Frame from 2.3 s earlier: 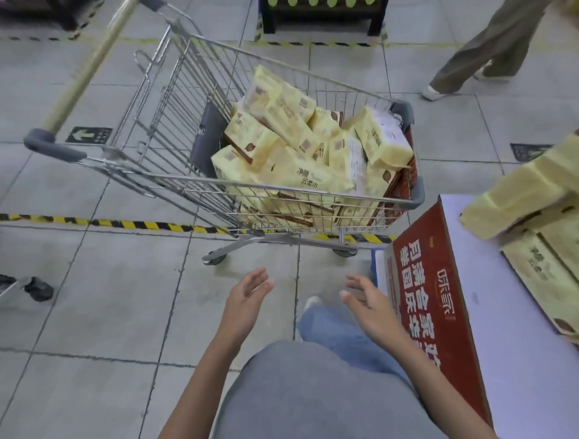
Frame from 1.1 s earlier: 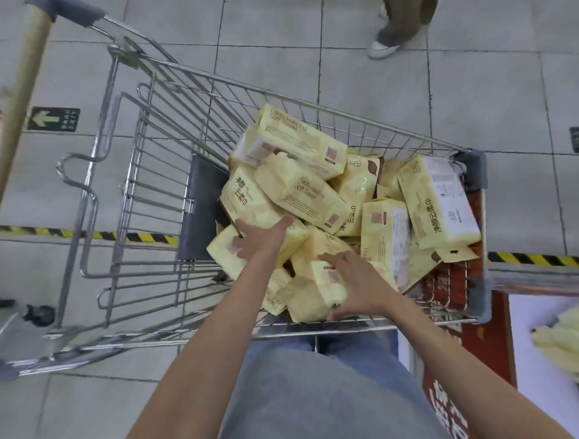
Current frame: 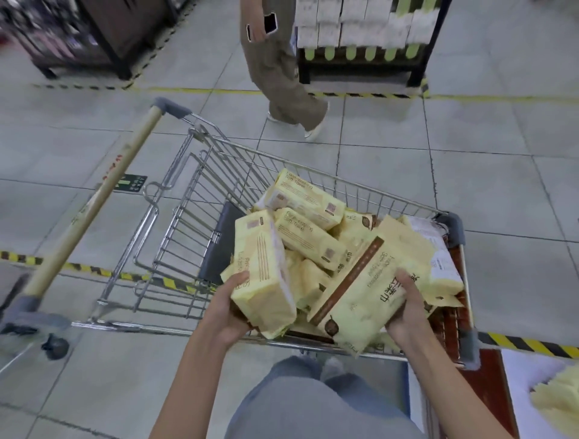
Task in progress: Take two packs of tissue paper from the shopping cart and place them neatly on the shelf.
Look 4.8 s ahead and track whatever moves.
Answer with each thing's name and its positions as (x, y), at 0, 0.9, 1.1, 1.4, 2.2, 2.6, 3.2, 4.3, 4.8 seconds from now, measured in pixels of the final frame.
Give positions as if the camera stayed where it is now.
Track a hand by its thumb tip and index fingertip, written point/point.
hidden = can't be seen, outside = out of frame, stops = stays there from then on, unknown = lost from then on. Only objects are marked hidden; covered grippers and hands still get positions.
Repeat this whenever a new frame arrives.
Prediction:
yellow tissue pack: (263, 272) (249, 282) (267, 311) outside outside outside hidden hidden hidden
yellow tissue pack: (369, 285) (339, 369) outside outside outside outside hidden hidden hidden
left hand: (254, 274)/(262, 269) (219, 285)/(263, 282) (238, 306)/(282, 308) (261, 418)/(303, 422) outside outside unknown
right hand: (395, 268)/(380, 260) (392, 394)/(392, 361) outside outside outside unknown

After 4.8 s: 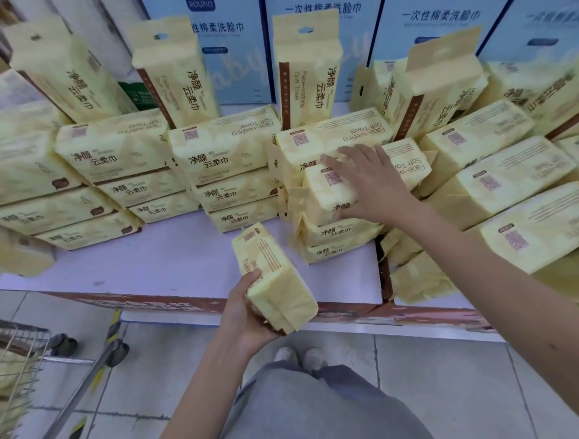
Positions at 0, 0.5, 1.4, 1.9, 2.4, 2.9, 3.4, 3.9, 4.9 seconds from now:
yellow tissue pack: (274, 278) (267, 273) (316, 271) (348, 267) (355, 263) (349, 261) stops
left hand: (269, 272)/(278, 271) (279, 267)/(287, 272) (278, 272)/(275, 273) (317, 283)/(307, 287) (326, 273)/(318, 280) (326, 294)/(315, 291) outside outside outside
right hand: (333, 217)/(325, 153) (296, 263)/(309, 256) (357, 250)/(349, 256) (364, 256)/(375, 254) (375, 254)/(372, 261) (359, 294)/(358, 287) (325, 375)/(315, 355) outside outside

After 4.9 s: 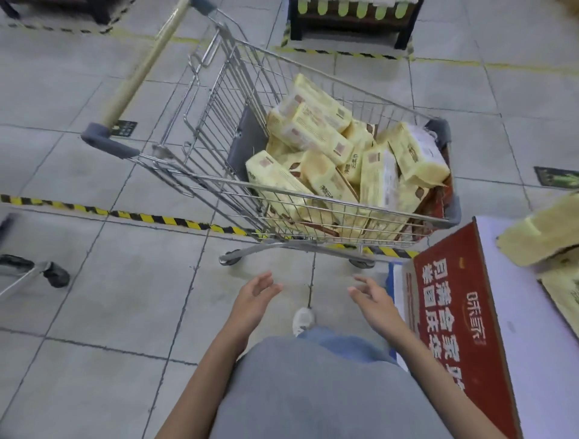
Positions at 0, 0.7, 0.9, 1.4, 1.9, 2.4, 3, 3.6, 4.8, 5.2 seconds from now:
yellow tissue pack: (279, 184) (279, 184) (278, 183) (279, 192) (274, 173) (281, 138) (335, 144) (409, 182) outside outside
yellow tissue pack: (329, 183) (329, 183) (325, 189) (327, 194) (334, 173) (380, 164) (465, 216) (390, 408) outside outside
left hand: (282, 284)/(275, 271) (264, 147)/(254, 155) (271, 159)/(266, 171) (275, 161)/(270, 178) (267, 152)/(268, 159) (269, 110)/(277, 130) (322, 111)/(338, 135) (430, 149)/(422, 193) outside outside
right hand: (350, 287)/(350, 275) (319, 161)/(329, 151) (316, 183)/(336, 167) (308, 179)/(335, 168) (314, 153)/(340, 148) (364, 146)/(404, 138) (467, 178)/(501, 207) (390, 384)/(406, 429) outside outside

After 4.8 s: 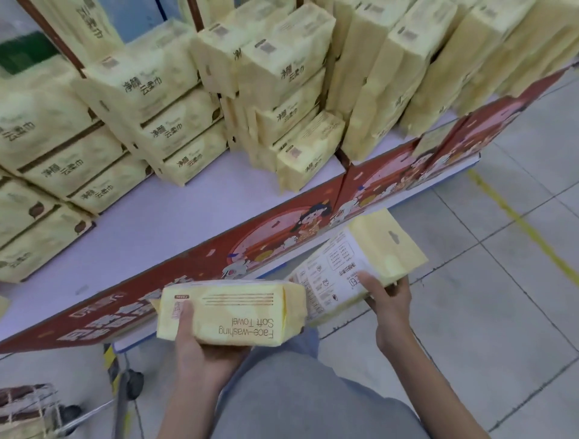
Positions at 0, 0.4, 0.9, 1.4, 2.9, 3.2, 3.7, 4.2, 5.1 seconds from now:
yellow tissue pack: (231, 312) (280, 205) (288, 160) (298, 125) (311, 134) stops
yellow tissue pack: (355, 267) (378, 198) (389, 153) (405, 140) (340, 162) (325, 146) (321, 82) (318, 68) (323, 71)
left hand: (195, 294)/(225, 290) (252, 171)/(278, 182) (279, 125)/(292, 146) (304, 99)/(314, 112) (317, 158)/(314, 163) (306, 125)/(276, 146) (314, 77)/(280, 81) (314, 101)/(261, 87) (315, 135)/(276, 134)
right hand: (356, 276)/(376, 255) (385, 197)/(400, 187) (392, 162)/(401, 141) (416, 147)/(408, 129) (358, 151)/(332, 140) (347, 116)/(339, 127) (347, 65)/(340, 48) (339, 49)/(356, 43) (341, 131)/(333, 121)

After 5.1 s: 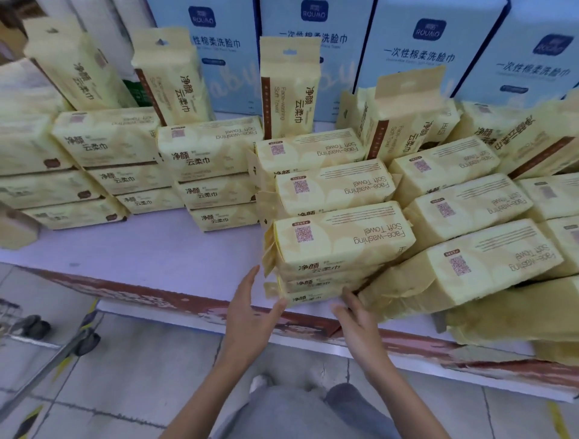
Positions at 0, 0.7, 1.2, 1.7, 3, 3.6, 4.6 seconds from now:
left hand: (289, 296)/(261, 265) outside outside outside outside outside outside
right hand: (330, 301)/(338, 281) (308, 413)/(296, 380) outside outside outside outside outside

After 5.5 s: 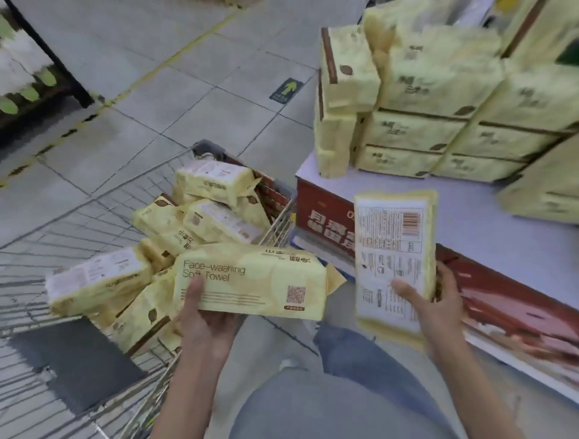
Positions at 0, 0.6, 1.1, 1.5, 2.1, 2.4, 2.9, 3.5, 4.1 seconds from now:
yellow tissue pack: (253, 281) (394, 286) (497, 265) (508, 247) (513, 206) (517, 209) (523, 210) (521, 221) (570, 222)
yellow tissue pack: (394, 264) (563, 404) outside outside outside outside outside outside outside
left hand: (204, 272)/(215, 270) (379, 254)/(369, 248) (470, 235)/(475, 232) (479, 219)/(485, 217) (490, 180)/(490, 180) (501, 184)/(496, 185) (519, 182)/(490, 189) (528, 166)/(516, 179) outside
right hand: (390, 280)/(422, 255) (522, 408)/(560, 410) outside outside outside (569, 244)/outside outside/(568, 245) outside/(578, 222) outside

